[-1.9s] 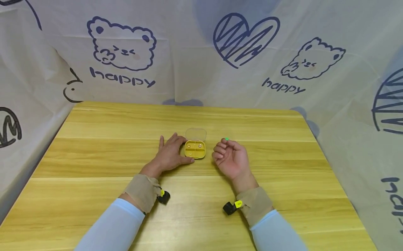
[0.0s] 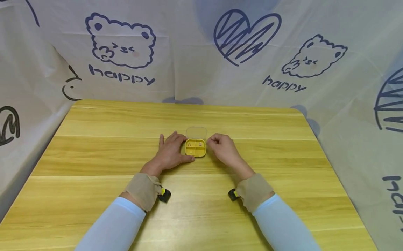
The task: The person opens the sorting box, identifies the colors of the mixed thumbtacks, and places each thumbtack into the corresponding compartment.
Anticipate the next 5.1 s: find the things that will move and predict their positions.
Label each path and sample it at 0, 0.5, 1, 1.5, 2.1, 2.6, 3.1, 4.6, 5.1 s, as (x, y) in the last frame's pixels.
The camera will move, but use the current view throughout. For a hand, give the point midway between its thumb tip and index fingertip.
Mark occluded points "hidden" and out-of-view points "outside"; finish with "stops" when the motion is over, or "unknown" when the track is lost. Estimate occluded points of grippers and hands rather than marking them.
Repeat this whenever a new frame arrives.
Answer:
right hand: (206, 142) (204, 146) (202, 148) (202, 148) (209, 133) (206, 131) (205, 134) (202, 147) (202, 147)

